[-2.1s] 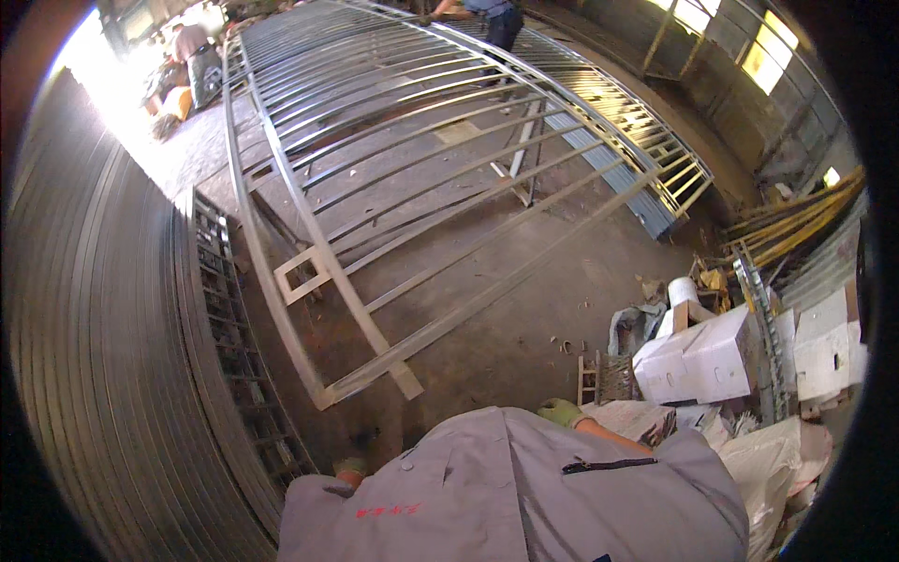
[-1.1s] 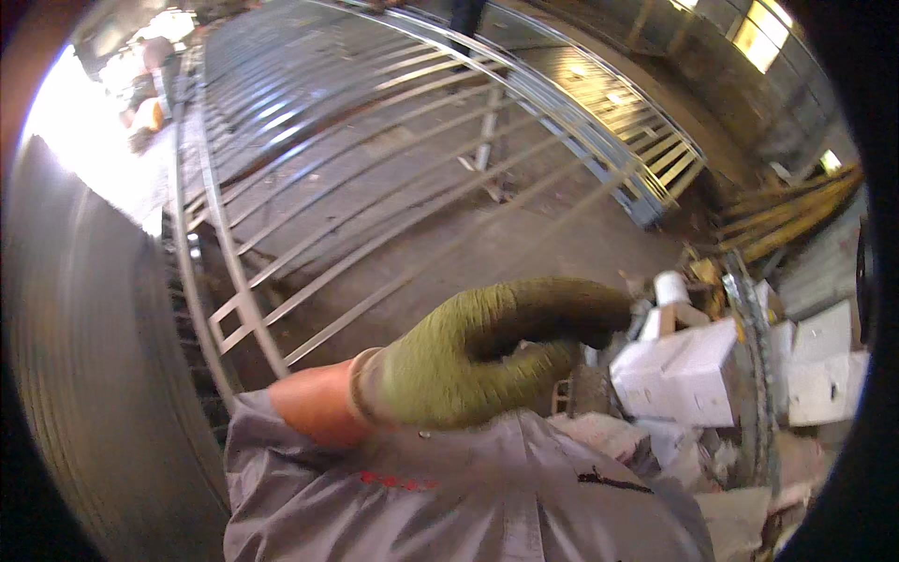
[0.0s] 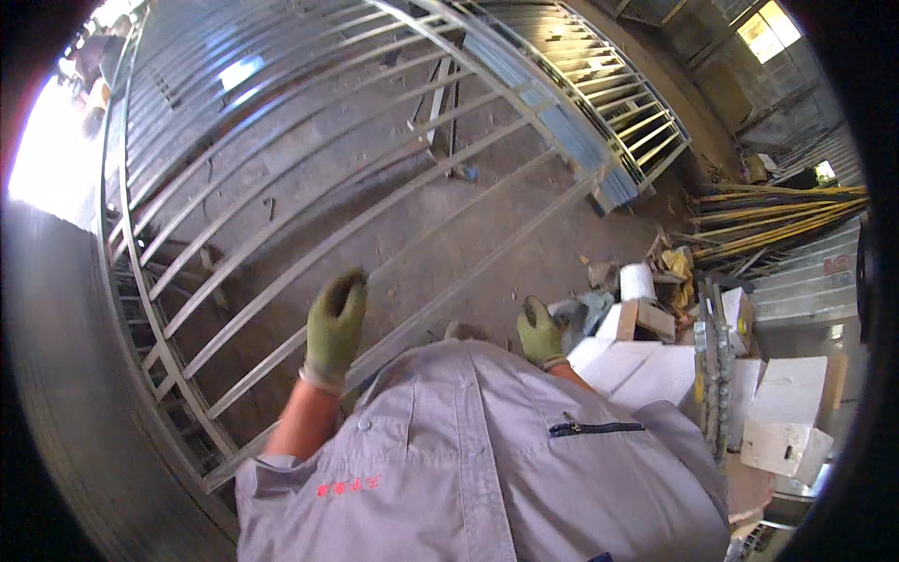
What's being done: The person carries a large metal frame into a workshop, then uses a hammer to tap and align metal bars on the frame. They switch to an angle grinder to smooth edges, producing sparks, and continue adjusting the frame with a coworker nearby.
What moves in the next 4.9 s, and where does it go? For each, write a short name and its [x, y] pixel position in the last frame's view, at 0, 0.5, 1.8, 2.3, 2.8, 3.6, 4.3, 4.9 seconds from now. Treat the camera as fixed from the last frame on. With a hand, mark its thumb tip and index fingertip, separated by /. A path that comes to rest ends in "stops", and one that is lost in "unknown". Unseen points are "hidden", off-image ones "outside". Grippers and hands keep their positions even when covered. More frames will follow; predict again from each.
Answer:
large metal railing frame: [281, 140] [281, 140] [296, 127] [299, 125] [289, 122] [295, 120] [291, 115] [286, 124]
left hand: [360, 290]/[362, 276] [357, 360]/[346, 358] [388, 342]/[374, 337] [378, 340]/[366, 340] [375, 345]/[359, 341] [374, 347]/[359, 344] [365, 351]/[349, 348] [373, 349]/[358, 347]
right hand: [520, 318]/[529, 302] [542, 284]/[538, 260] [559, 255]/[558, 242] [553, 260]/[555, 241] [544, 266]/[550, 242] [544, 269]/[551, 244] stops

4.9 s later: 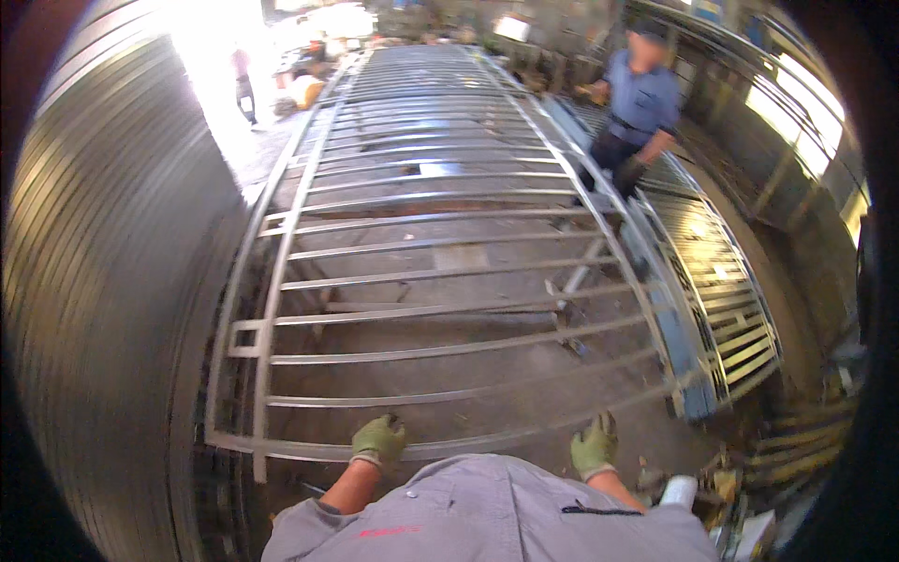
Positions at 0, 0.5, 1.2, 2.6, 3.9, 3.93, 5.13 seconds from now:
left hand: [405, 426]/[394, 419] [422, 426]/[407, 419] [423, 424]/[409, 417] [420, 424]/[408, 417] [383, 418]/[373, 413] stops
right hand: [578, 436]/[599, 415] [591, 435]/[611, 415] [592, 432]/[612, 412] [589, 433]/[612, 413] [559, 434]/[583, 414] stops

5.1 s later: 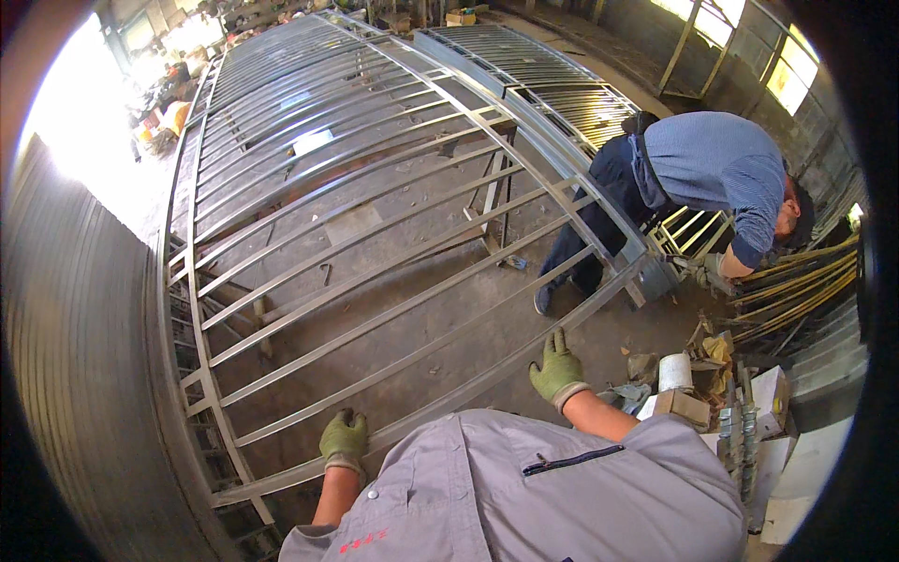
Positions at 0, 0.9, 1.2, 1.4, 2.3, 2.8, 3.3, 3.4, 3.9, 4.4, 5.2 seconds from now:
left hand: [361, 415]/[350, 412] [351, 414]/[341, 412] [361, 416]/[351, 414] [370, 415]/[360, 413] [375, 412]/[364, 409] [371, 414]/[360, 411] [386, 409]/[375, 407] [387, 408]/[376, 406] [387, 407]/[375, 404] [386, 409]/[375, 406] [379, 411]/[370, 410]
right hand: [534, 368]/[554, 336] [525, 365]/[544, 331] [534, 368]/[554, 335] [542, 367]/[561, 333] [546, 365]/[566, 331] [541, 364]/[560, 330] [556, 362]/[575, 328] [557, 361]/[576, 327] [556, 360]/[575, 325] [554, 363]/[573, 331] [546, 361]/[565, 326]

